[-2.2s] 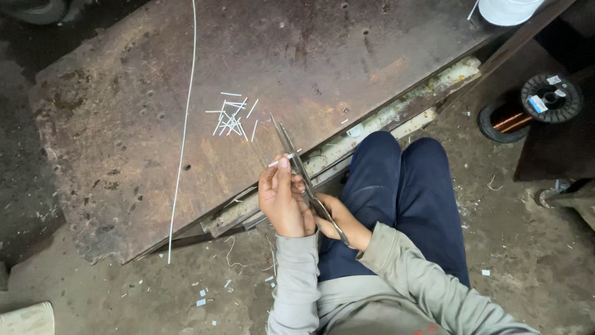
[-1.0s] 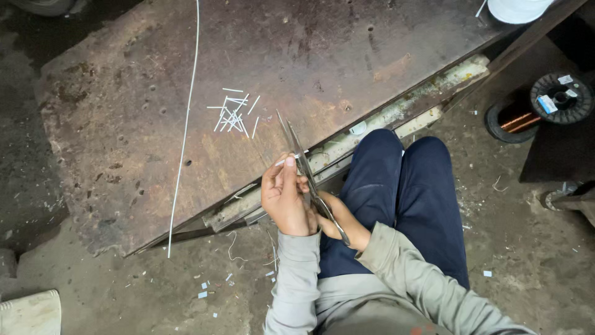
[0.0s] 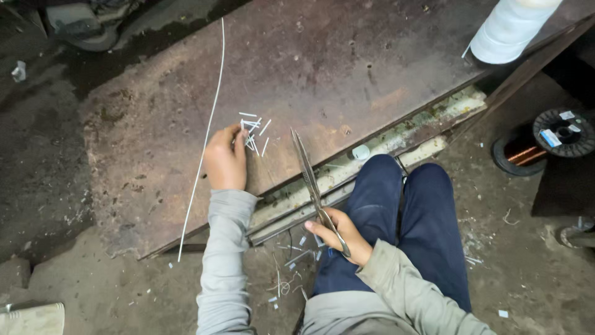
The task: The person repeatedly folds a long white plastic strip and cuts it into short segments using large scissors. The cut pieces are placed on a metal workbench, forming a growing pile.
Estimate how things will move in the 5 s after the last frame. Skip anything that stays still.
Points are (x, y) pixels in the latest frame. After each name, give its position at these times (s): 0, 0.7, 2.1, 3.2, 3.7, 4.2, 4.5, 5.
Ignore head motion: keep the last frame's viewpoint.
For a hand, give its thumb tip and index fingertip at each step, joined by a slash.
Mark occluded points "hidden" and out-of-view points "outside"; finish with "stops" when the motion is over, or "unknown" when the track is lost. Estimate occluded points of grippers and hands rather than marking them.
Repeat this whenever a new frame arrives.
large metal scissors: (316, 196) (318, 197) (318, 196) (351, 140) (330, 83) (325, 116) stops
long white plastic strip: (206, 140) (206, 140) (206, 140) (211, 120) (211, 163) (340, 236) (265, 271) (344, 334)
short white plastic piece: (243, 128) (233, 127) (231, 132) (195, 199) (218, 243) (243, 319) outside (196, 304)
left hand: (243, 132)/(238, 128) (232, 129)/(230, 125) (232, 137)/(228, 127) (196, 201)/(190, 205) (218, 247)/(214, 249) (241, 318)/(237, 318) (254, 319)/(249, 316) (199, 308)/(174, 295)
right hand: (308, 225)/(316, 230) (308, 225)/(318, 229) (314, 222)/(319, 229) (349, 174)/(376, 164) (330, 123)/(349, 96) (419, 149)/(386, 147) (278, 268)/(267, 271) (300, 256)/(280, 258)

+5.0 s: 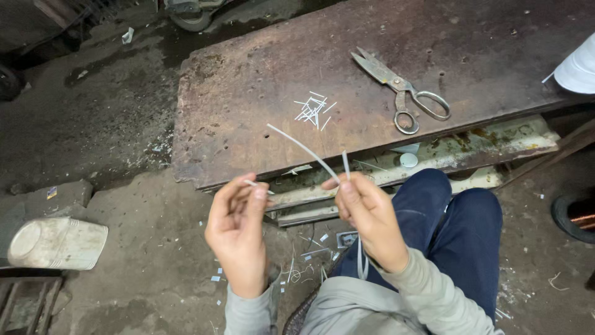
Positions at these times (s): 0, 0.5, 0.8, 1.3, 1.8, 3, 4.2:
long white plastic strip: (363, 272) (365, 271) (367, 272) (355, 304) (348, 299) (371, 280) (304, 111)
short white plastic piece: (258, 187) (243, 169) (249, 171) (305, 188) (315, 188) (321, 179) (219, 178)
left hand: (259, 190)/(245, 173) (245, 174)/(228, 154) (253, 176)/(240, 156) (302, 191)/(295, 171) (311, 190)/(306, 170) (322, 188)/(311, 169) (219, 180)/(220, 176)
right hand: (345, 185)/(326, 187) (317, 207)/(307, 207) (314, 212)/(303, 212) (322, 206)/(306, 218) (324, 207)/(308, 215) (334, 198)/(330, 190) (427, 125)/(438, 94)

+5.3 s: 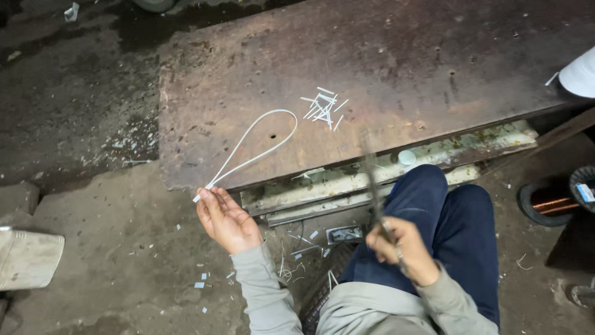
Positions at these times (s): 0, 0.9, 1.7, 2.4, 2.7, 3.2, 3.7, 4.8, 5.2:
large metal scissors: (378, 212) (239, 199) (238, 196) (239, 193) (238, 192) (236, 194) (237, 195) (438, 282) (429, 274)
long white plastic strip: (294, 114) (290, 108) (293, 110) (309, 119) (303, 115) (273, 103) (270, 98) stops
short white plastic piece: (202, 194) (207, 186) (205, 182) (209, 180) (207, 181) (206, 182) (203, 182) (316, 108) (319, 191)
left hand: (203, 197)/(203, 194) (207, 188)/(209, 185) (204, 184)/(206, 183) (208, 182)/(210, 182) (207, 183)/(210, 181) (206, 184)/(207, 183) (203, 185)/(205, 183) (320, 109)/(313, 111) (320, 194)/(317, 191)
right hand: (367, 238)/(368, 239) (263, 231)/(255, 223) (258, 229)/(251, 229) (256, 227)/(247, 216) (256, 228)/(248, 228) (254, 228)/(245, 218) (252, 229)/(244, 228) (445, 322)/(457, 299) (450, 306)/(439, 271)

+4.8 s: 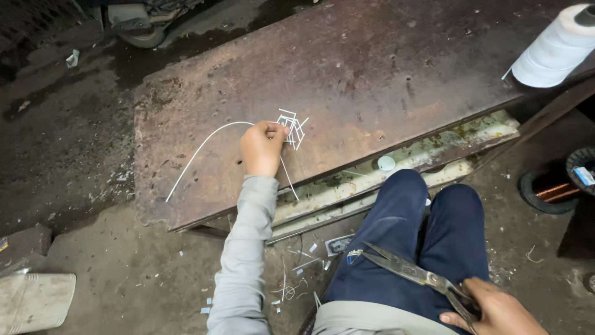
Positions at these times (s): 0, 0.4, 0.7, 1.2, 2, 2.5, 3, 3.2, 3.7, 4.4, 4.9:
large metal scissors: (433, 281) (418, 276) (419, 306) stops
long white plastic strip: (240, 123) (235, 127) (220, 131) (338, 173) (308, 308) (315, 287) (324, 285) (323, 296) (336, 299) (369, 322) (345, 321)
short white plastic piece: (282, 128) (295, 208) (285, 205) (271, 308) (256, 244) (270, 236) (271, 238) (257, 239) (219, 243) (275, 240) (275, 233)
left hand: (285, 128)/(280, 131) (296, 211)/(293, 208) (286, 206)/(284, 204) (271, 317)/(270, 309) (255, 253)/(248, 244) (270, 243)/(256, 226) (271, 247)/(260, 229) (253, 241)/(237, 227) (215, 247)/(194, 231) (271, 240)/(264, 223) (270, 238)/(263, 224)
right hand: (448, 321)/(460, 295) (449, 304)/(435, 268) (320, 210)/(323, 189) (351, 109)/(326, 126) (292, 233)/(290, 242) (290, 241)/(285, 243) (291, 240)/(285, 243) (286, 243)/(278, 246) (283, 266)/(280, 267) (292, 254)/(284, 244) (293, 250)/(282, 245)

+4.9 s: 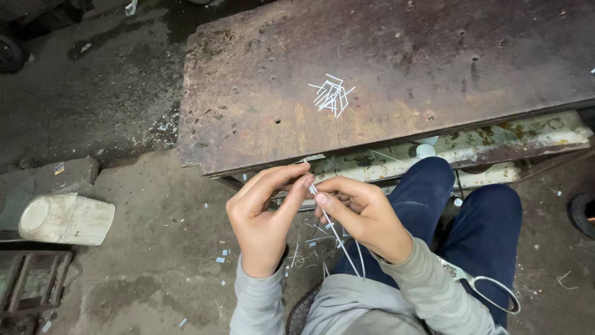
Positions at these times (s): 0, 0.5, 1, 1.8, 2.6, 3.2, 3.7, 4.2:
large metal scissors: (452, 271) (452, 271) (452, 271) (452, 297) (394, 199) (382, 160) stops
long white plastic strip: (361, 275) (359, 216) (422, 171) (506, 96) (491, 91) (509, 93) (496, 98) (489, 86)
short white plastic piece: (310, 177) (312, 178) (298, 158) (337, 119) (349, 111) (362, 118) (371, 121) (375, 118)
left hand: (304, 180)/(300, 166) (311, 183)/(301, 165) (305, 162)/(302, 151) (339, 122)/(341, 114) (352, 114)/(351, 109) (366, 120)/(363, 118) (375, 122)/(371, 119) (379, 118)/(376, 116)
right hand: (322, 201)/(312, 196) (326, 192)/(318, 186) (396, 195)/(410, 158) outside/(494, 320) (396, 217)/(384, 219) (367, 195)/(367, 179) (367, 188)/(367, 171) (370, 192)/(367, 182)

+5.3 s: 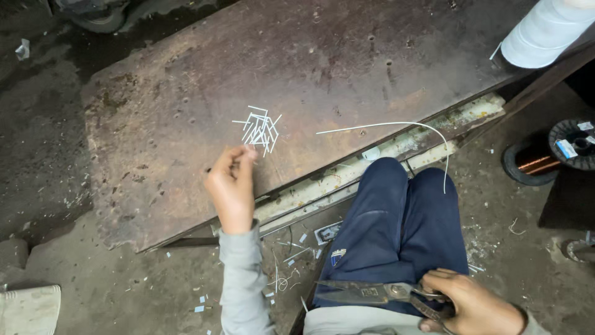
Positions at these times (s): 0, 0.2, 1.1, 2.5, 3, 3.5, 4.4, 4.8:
large metal scissors: (395, 292) (389, 295) (354, 318) stops
long white plastic strip: (409, 123) (409, 123) (350, 156) (279, 283) (302, 240) (285, 282) outside outside
short white plastic piece: (251, 149) (269, 176) (337, 190) (267, 267) (168, 289) (178, 275) (165, 277) (161, 278)
left hand: (252, 152)/(249, 147) (272, 180)/(267, 174) (335, 203)/(341, 191) (273, 277)/(278, 266) (178, 288)/(163, 279) (180, 280)/(139, 257) (170, 282)/(133, 266) (161, 286)/(127, 268)
right hand: (425, 329)/(426, 294) (433, 324)/(412, 287) (379, 165)/(383, 148) (272, 300)/(284, 207) (295, 219)/(303, 215) (281, 246)/(286, 252) (269, 283)/(267, 276) (276, 278)/(274, 274)

